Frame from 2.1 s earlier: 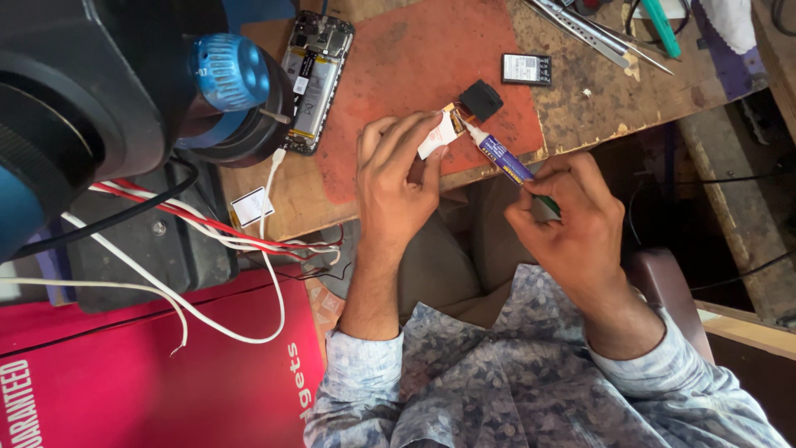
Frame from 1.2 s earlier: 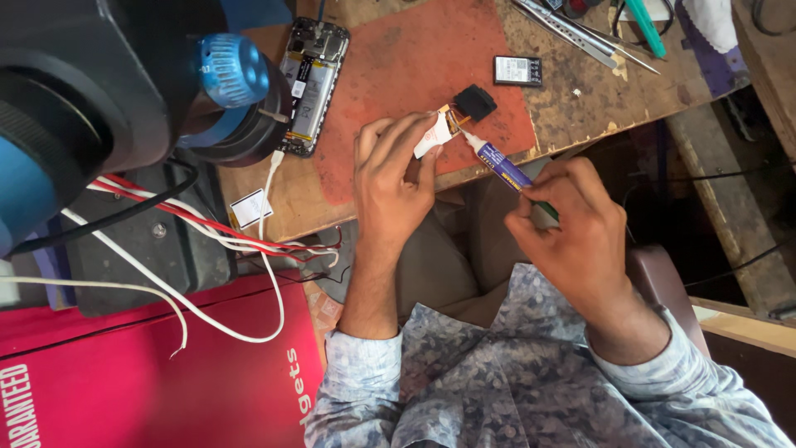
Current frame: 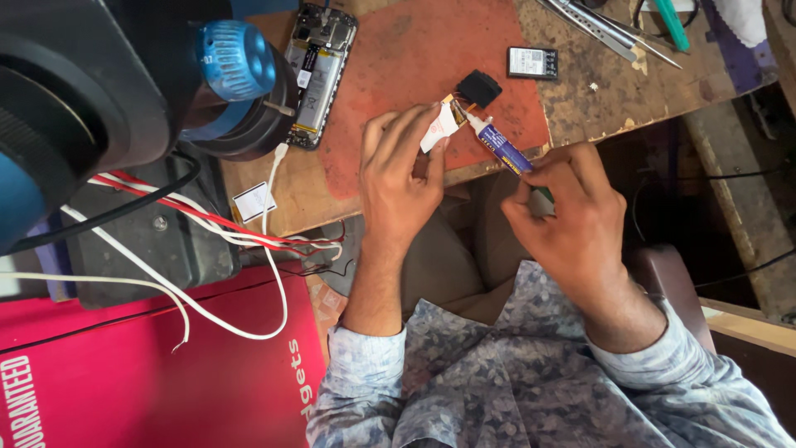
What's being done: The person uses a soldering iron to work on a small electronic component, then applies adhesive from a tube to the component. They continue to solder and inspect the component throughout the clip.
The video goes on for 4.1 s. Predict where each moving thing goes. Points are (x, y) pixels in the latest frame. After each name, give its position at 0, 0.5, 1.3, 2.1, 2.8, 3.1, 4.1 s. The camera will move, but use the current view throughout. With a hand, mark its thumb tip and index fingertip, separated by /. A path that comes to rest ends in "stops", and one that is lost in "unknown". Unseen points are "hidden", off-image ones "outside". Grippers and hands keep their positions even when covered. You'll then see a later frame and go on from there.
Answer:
purple flux paste syringe with green plunger: (514, 158) (516, 162) (516, 162) (628, 33) (572, 20) stops
small white-backed LCD screen with orange ribbon: (439, 127) (440, 126) (440, 125) (439, 123) (446, 116) stops
right hand: (520, 187)/(534, 177) (525, 186)/(538, 178) (522, 190)/(538, 180) (628, 78)/(637, 69) unknown

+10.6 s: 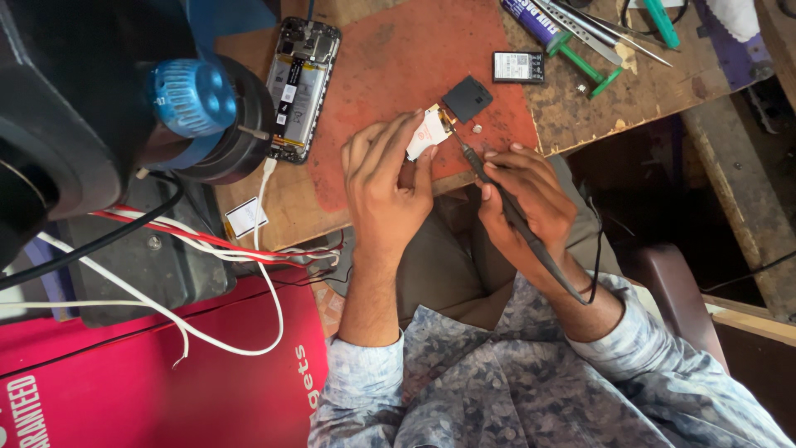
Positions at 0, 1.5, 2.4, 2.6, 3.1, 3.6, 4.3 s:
left hand: (429, 150)/(417, 114) (425, 153)/(400, 111) stops

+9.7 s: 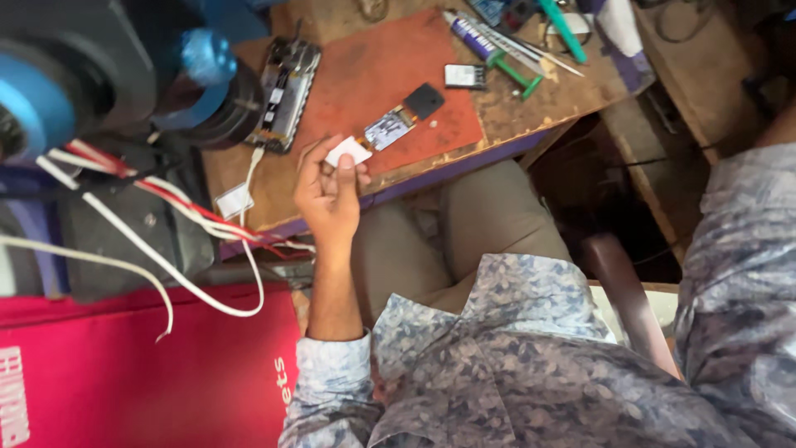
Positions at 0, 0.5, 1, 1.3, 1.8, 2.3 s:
small white-backed LCD screen with orange ribbon: (348, 153) (387, 197) (426, 258) (450, 257) (474, 247) (500, 271)
left hand: (347, 147)/(339, 127) (384, 197)/(373, 177) (434, 256)/(407, 215) (451, 266)/(421, 222) (447, 267)/(440, 243) (453, 261)/(456, 231)

